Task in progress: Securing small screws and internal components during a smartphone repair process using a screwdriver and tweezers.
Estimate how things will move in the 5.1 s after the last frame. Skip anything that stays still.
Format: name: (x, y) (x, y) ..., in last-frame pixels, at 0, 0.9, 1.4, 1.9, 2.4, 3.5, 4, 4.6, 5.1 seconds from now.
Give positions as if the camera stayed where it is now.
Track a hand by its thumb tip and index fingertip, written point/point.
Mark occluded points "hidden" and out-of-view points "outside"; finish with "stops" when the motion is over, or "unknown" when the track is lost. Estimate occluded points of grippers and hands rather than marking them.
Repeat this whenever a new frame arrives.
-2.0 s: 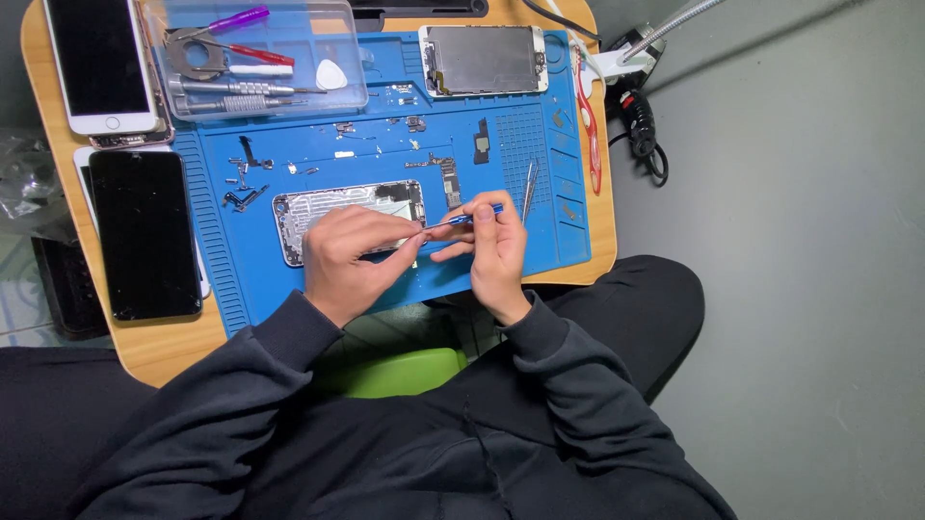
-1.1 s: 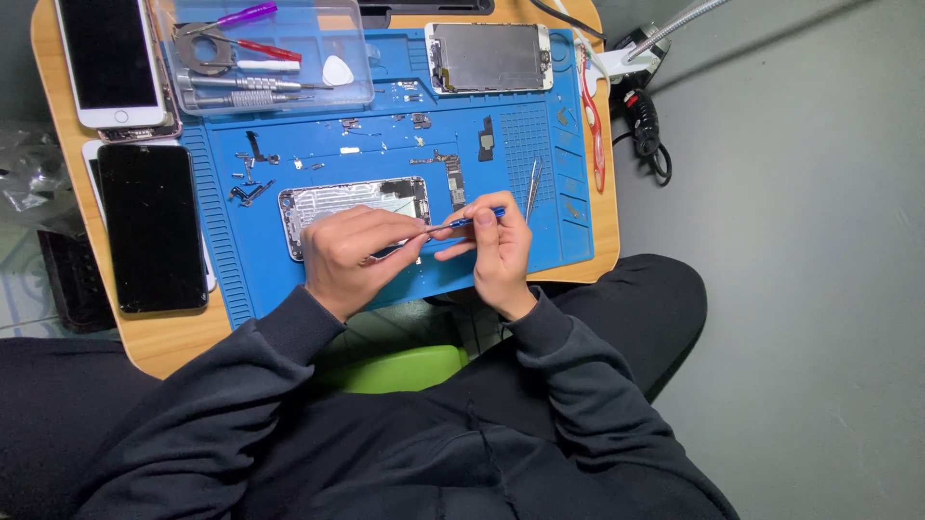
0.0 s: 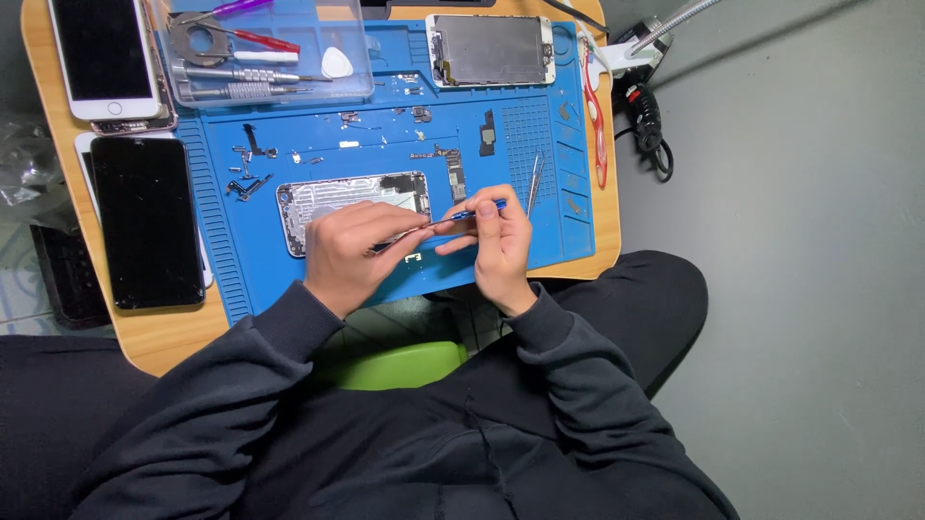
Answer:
blue precision screwdriver: (468, 214) (471, 214) (472, 215) (472, 214) hidden (451, 207) (447, 207) (443, 209) (434, 204)
left hand: (424, 224)/(427, 226) (424, 225)/(429, 223) (421, 224)/(430, 223) (421, 222)/(430, 224) (421, 222)/(429, 221) (416, 240)/(413, 204) stops

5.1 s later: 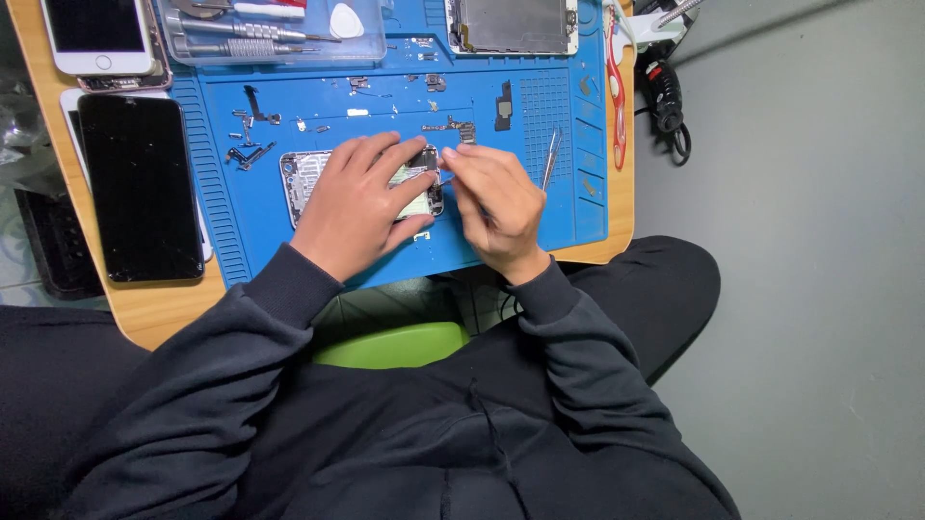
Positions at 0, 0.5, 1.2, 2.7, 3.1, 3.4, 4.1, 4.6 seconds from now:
blue precision screwdriver: (454, 181) (457, 179) (457, 176) (519, 198) (496, 246) (485, 257) (469, 267) (509, 229)
left hand: (428, 211)/(426, 178) (426, 212)/(427, 180) (425, 211)/(429, 180) (423, 211)/(425, 177) (425, 213)/(425, 174) (426, 215)/(426, 176) (426, 216)/(424, 178) (453, 235)/(456, 224)
right hand: (450, 177)/(441, 153) (454, 176)/(450, 159) (451, 173)/(448, 161) (495, 192)/(492, 193) (485, 242)/(484, 251) (473, 250)/(465, 257) (458, 259)/(453, 264) (515, 223)/(496, 225)

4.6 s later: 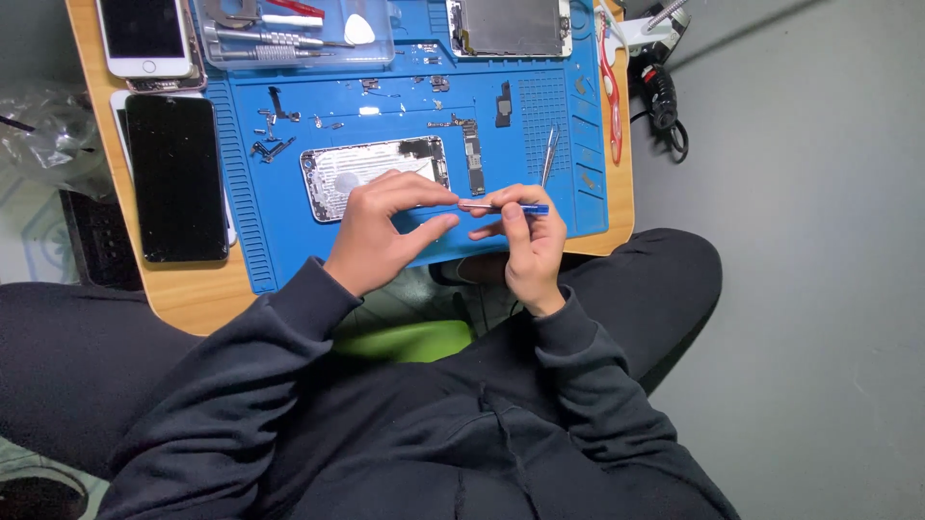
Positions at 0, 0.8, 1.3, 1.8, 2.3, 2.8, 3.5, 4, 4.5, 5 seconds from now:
blue precision screwdriver: (506, 208) (469, 172) (488, 190) (488, 194) (487, 193) (485, 194) (497, 168) (475, 151) (467, 148) (462, 149)
left hand: (454, 215)/(457, 205) (429, 179)/(431, 174) (438, 189)/(436, 189) (442, 194)/(439, 197) (442, 192)/(442, 196) (442, 196)/(442, 196) (440, 203)/(428, 174) (432, 201)/(425, 172) (433, 202)/(429, 163) (431, 202)/(429, 162)
right hand: (511, 201)/(495, 205) (469, 168)/(454, 172) (491, 182)/(475, 188) (487, 188)/(471, 195) (486, 187)/(471, 194) (484, 185)/(470, 195) (491, 159)/(479, 169) (465, 143)/(459, 154) (456, 142)/(453, 151) (450, 143)/(449, 152)

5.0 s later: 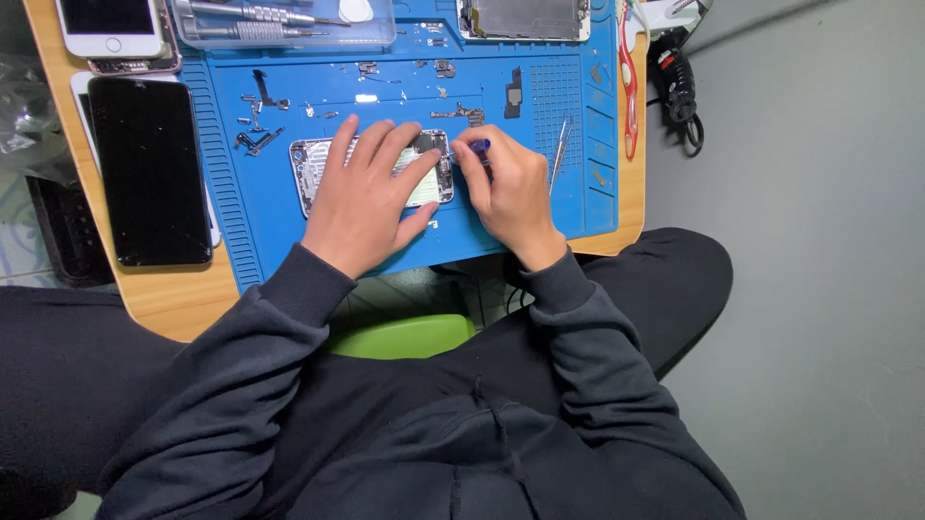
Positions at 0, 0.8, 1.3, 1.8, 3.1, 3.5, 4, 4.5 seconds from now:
blue precision screwdriver: (471, 147) (472, 143) (466, 143) (469, 144) (465, 146) (465, 148) (466, 147) (488, 157)
right hand: (458, 141)/(456, 149) (450, 140)/(458, 105) (457, 138)/(450, 116) (459, 140)/(458, 113) (451, 142)/(454, 140) (451, 147)/(454, 136) (462, 138)/(464, 139) (479, 148)/(486, 146)

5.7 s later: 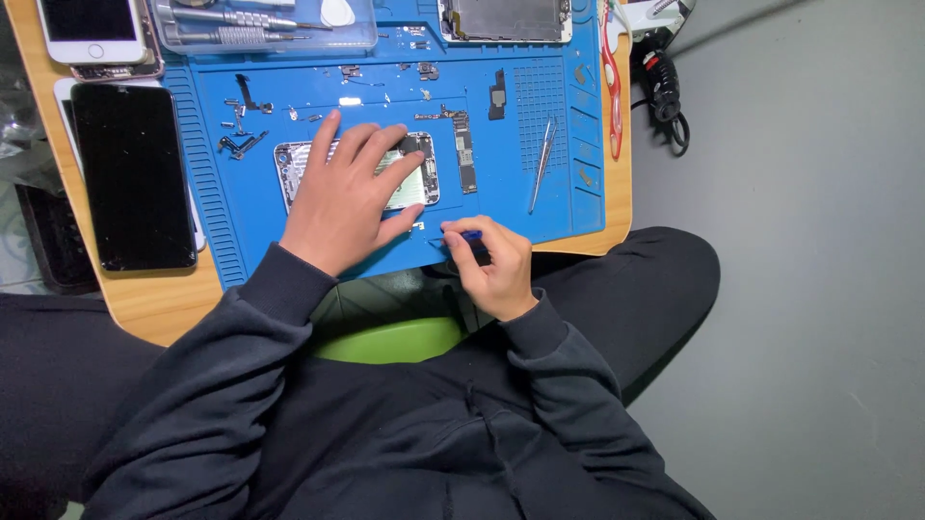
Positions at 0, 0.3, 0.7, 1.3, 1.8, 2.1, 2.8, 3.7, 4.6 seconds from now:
blue precision screwdriver: (464, 237) (461, 240) (488, 216) (489, 221) (497, 212) (475, 182) (472, 187) (470, 188) (462, 151)
left hand: (419, 201)/(415, 158) (419, 202)/(416, 158) (430, 215)/(430, 202) (445, 213)/(449, 209) (423, 188)/(424, 188) (423, 193)/(424, 196) (425, 197)/(426, 198) (424, 196)/(428, 198) (419, 194)/(411, 174)
right hand: (446, 228)/(444, 232) (443, 232)/(442, 234) (493, 215)/(477, 214) (503, 218)/(486, 213) (518, 202)/(498, 203) (481, 173)/(466, 178) (478, 179)/(461, 187) (474, 178)/(458, 189) (457, 141)/(453, 152)

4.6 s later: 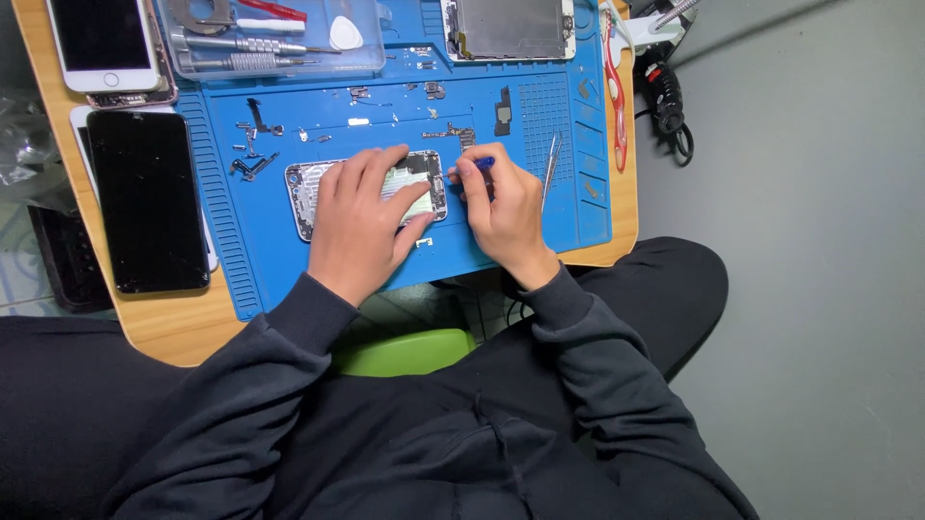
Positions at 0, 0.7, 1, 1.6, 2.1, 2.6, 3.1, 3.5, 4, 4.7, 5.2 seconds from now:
blue precision screwdriver: (471, 168) (464, 172) (464, 174) (459, 171) (454, 163) (459, 166) (453, 169) (455, 171) (462, 170) (485, 163) (600, 95)
right hand: (467, 158)/(462, 169) (454, 167)/(453, 174) (451, 168)/(451, 175) (442, 162)/(446, 170) (459, 156)/(449, 131) (449, 160)/(448, 137) (451, 165)/(444, 146) (452, 167)/(448, 152) (453, 164)/(453, 160) (484, 157)/(491, 150) (614, 112)/(621, 115)

